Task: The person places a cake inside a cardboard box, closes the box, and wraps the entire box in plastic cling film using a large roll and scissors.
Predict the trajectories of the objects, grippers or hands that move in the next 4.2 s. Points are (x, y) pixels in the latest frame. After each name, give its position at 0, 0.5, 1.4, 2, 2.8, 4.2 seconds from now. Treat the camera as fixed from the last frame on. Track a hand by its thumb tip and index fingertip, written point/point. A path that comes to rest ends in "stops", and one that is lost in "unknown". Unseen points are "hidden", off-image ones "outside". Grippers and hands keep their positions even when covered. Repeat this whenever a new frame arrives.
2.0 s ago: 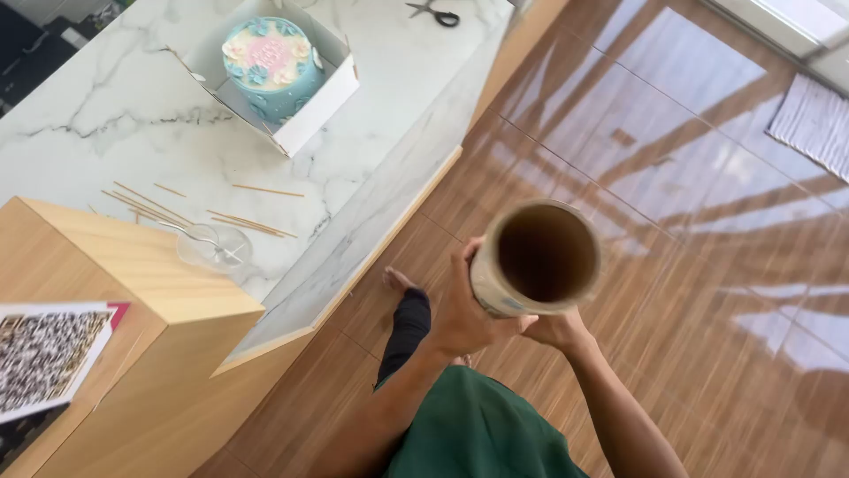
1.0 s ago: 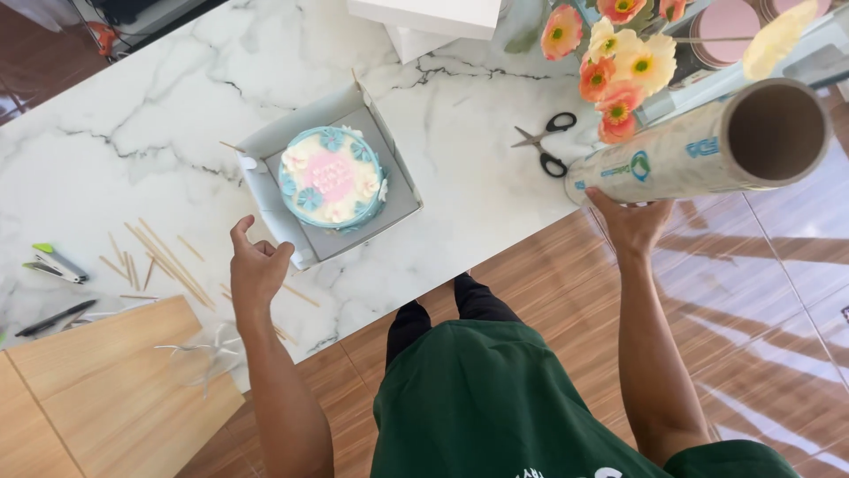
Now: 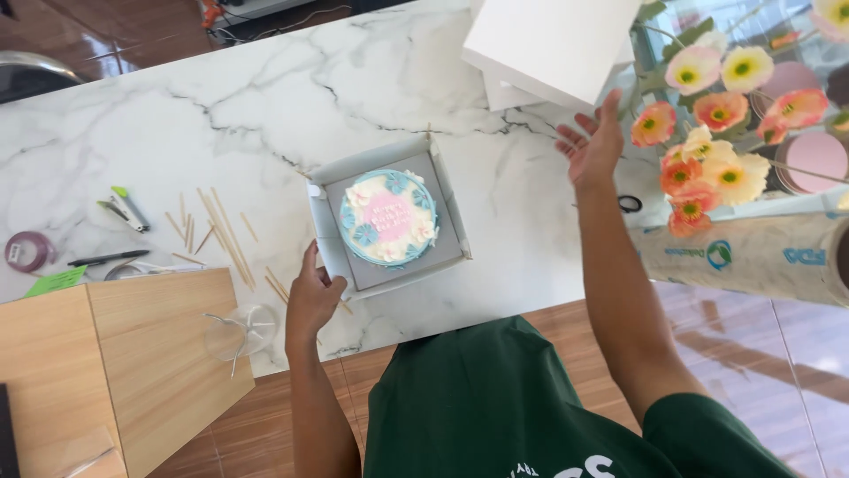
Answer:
white square box lid: (550, 37) (589, 27) (383, 179) (383, 145) (369, 174) (379, 211)
white cardboard box base with frosted cake: (389, 220) (330, 297) (330, 297) (330, 297) (330, 297) hidden
left hand: (340, 278)/(312, 240) (292, 259)/(265, 244) (320, 225)/(287, 193) (274, 146)/(288, 176) (274, 182)/(292, 201) (339, 275)/(305, 258)
right hand: (616, 94)/(594, 108) (632, 94)/(607, 97) (493, 208)/(500, 168) (490, 98)/(461, 115) (459, 123)/(441, 134) (468, 249)/(468, 222)

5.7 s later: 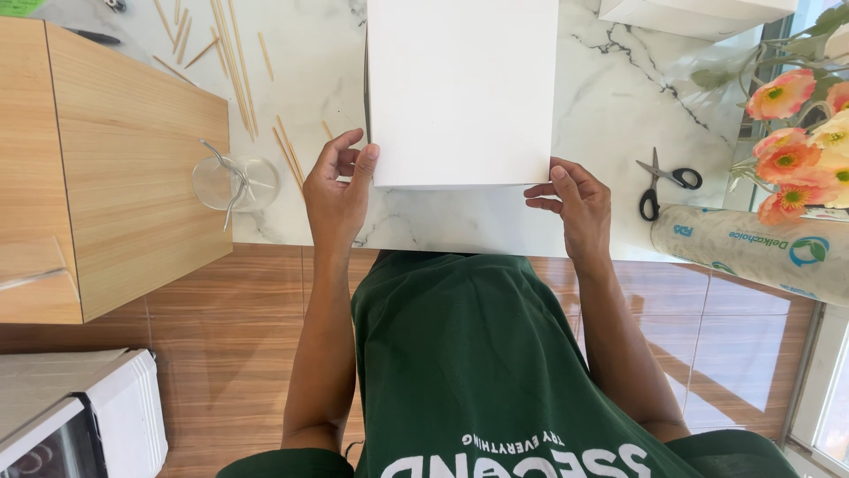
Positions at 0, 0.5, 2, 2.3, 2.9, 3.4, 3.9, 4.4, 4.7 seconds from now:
white square box lid: (460, 86) (458, 83) (458, 79) (473, 87) (477, 66) (479, 55) (471, 50) (472, 48) (479, 65)
left hand: (380, 149)/(361, 136) (347, 161)/(342, 142) (373, 150)/(357, 117) (385, 183)/(374, 157) (386, 161)/(385, 144) (380, 144)/(387, 127) (391, 146)/(379, 130) (392, 144)/(360, 117) (369, 159)/(348, 129)
right hand: (558, 166)/(546, 161) (569, 170)/(562, 148) (562, 170)/(581, 135) (562, 195)/(527, 184) (567, 172)/(534, 159) (561, 164)/(531, 154) (541, 158)/(529, 151) (533, 173)/(533, 155) (534, 174)/(533, 155)

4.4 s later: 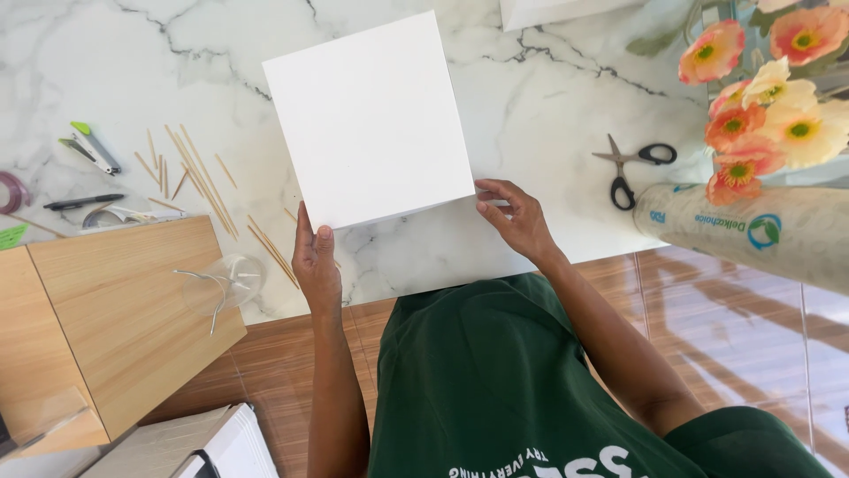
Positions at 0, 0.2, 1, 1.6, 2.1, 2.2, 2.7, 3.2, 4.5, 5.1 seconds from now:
white square box lid: (369, 122) (381, 133) (381, 133) (381, 133) (381, 133) (381, 133) (381, 133) (381, 133) (337, 65) outside
left hand: (325, 226)/(302, 204) (311, 244)/(296, 216) (369, 290)/(354, 277) (356, 284)/(349, 289) (321, 257)/(327, 267) (320, 249)/(326, 255) (321, 250)/(320, 248) (326, 258)/(319, 241) (282, 198)/(262, 170) (220, 234)/(231, 212)
right hand: (477, 203)/(477, 183) (483, 201)/(480, 182) (483, 230)/(477, 207) (476, 237)/(478, 215) (469, 199)/(464, 218) (478, 188)/(473, 205) (517, 176)/(517, 174) (505, 176)/(510, 155) (490, 140)/(479, 122) (619, 5)/(608, 7)

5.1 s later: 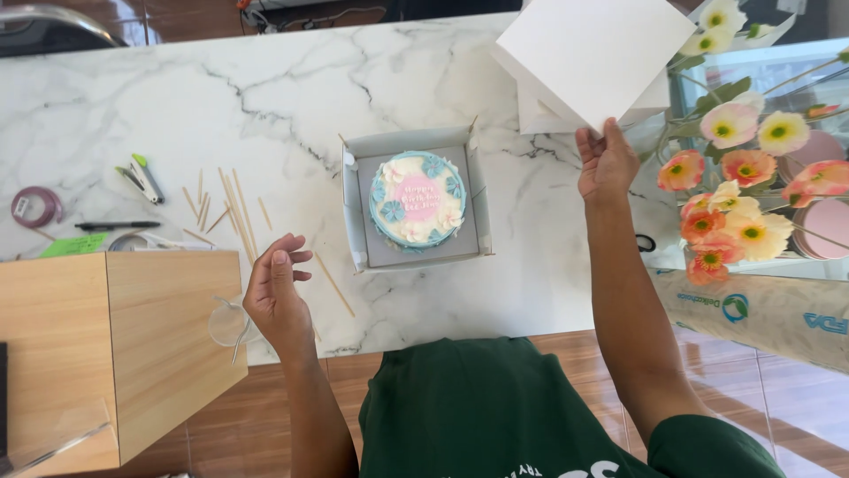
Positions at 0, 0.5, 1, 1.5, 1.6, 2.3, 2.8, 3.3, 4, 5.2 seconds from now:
white square box lid: (597, 46) (574, 79) (541, 83) (541, 83) (541, 83) (541, 83) (541, 83) (541, 83) (541, 83) (433, 160)
left hand: (278, 253)/(288, 236) (336, 270)/(335, 266) (356, 272)/(354, 266) (357, 272)/(354, 266) (358, 273)/(354, 266) (355, 275)/(351, 268) (357, 273)/(355, 269) (358, 273)/(354, 270) (357, 273)/(352, 270) (365, 236)/(349, 212)
right hand: (613, 120)/(604, 121) (628, 132)/(605, 136) (551, 211)/(544, 204) (510, 241)/(507, 245) (504, 245)/(504, 252) (487, 254)/(498, 261) (491, 254)/(499, 260) (489, 254)/(501, 261) (593, 155)/(585, 156) (506, 233)/(494, 231)

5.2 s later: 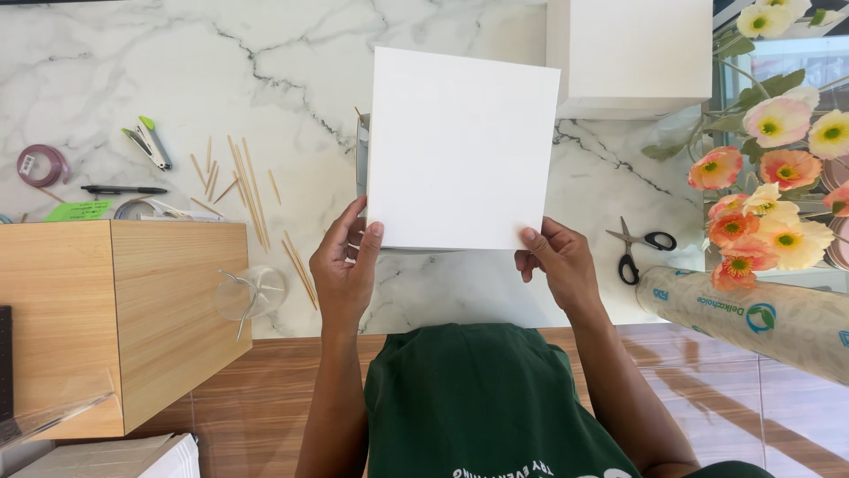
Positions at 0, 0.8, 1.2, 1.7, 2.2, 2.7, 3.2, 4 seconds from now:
white square box lid: (460, 150) (446, 118) (450, 127) (443, 135) (438, 135) (436, 160) (432, 174) (430, 174)
left hand: (379, 224)/(363, 197) (341, 118)/(342, 107) (341, 109)/(351, 108) (333, 116)/(345, 120) (331, 123)/(343, 126) (344, 179)/(345, 165) (368, 237)/(354, 217) (375, 245)/(357, 227)
right hand: (526, 227)/(512, 224) (574, 91)/(539, 87) (583, 82)/(539, 96) (568, 94)/(531, 108) (563, 96)/(528, 109) (540, 163)/(527, 138) (514, 225)/(515, 210) (507, 234)/(512, 218)

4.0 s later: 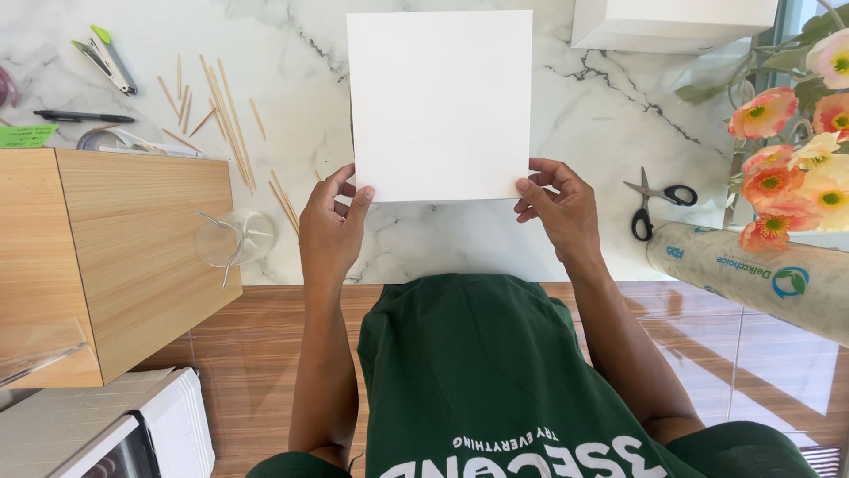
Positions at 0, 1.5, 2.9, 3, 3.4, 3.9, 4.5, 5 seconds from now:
roll of cling film: (763, 272) (803, 356) (680, 237) (678, 240) (669, 237) (692, 258) (690, 259) (653, 279)
closed white cardboard box: (674, 21) (674, 21) (674, 21) (674, 21) (674, 21) (674, 21) (674, 21) outside
wooden skewer: (318, 177) (318, 177) (262, 204) (261, 205) hidden hidden hidden hidden
pair of wooden skewers: (284, 200) (284, 200) (254, 208) (252, 209) (262, 215) (276, 223) stops
bunch of long wooden skewers: (228, 122) (228, 122) (228, 122) (228, 122) (221, 123) (197, 129) stops
left hand: (373, 189)/(353, 168) (553, 253)/(558, 236) (304, 225)/(280, 209) (307, 214)/(286, 194) (267, 123)/(255, 121) (402, 186)/(393, 140) (276, 38)/outside outside
right hand: (521, 182)/(527, 164) (812, 410)/(828, 387) (681, 289)/(694, 269) (671, 292)/(684, 270) (666, 266)/(679, 251) (679, 312)/(713, 282) (675, 317)/(730, 315) (655, 346)/(689, 339)

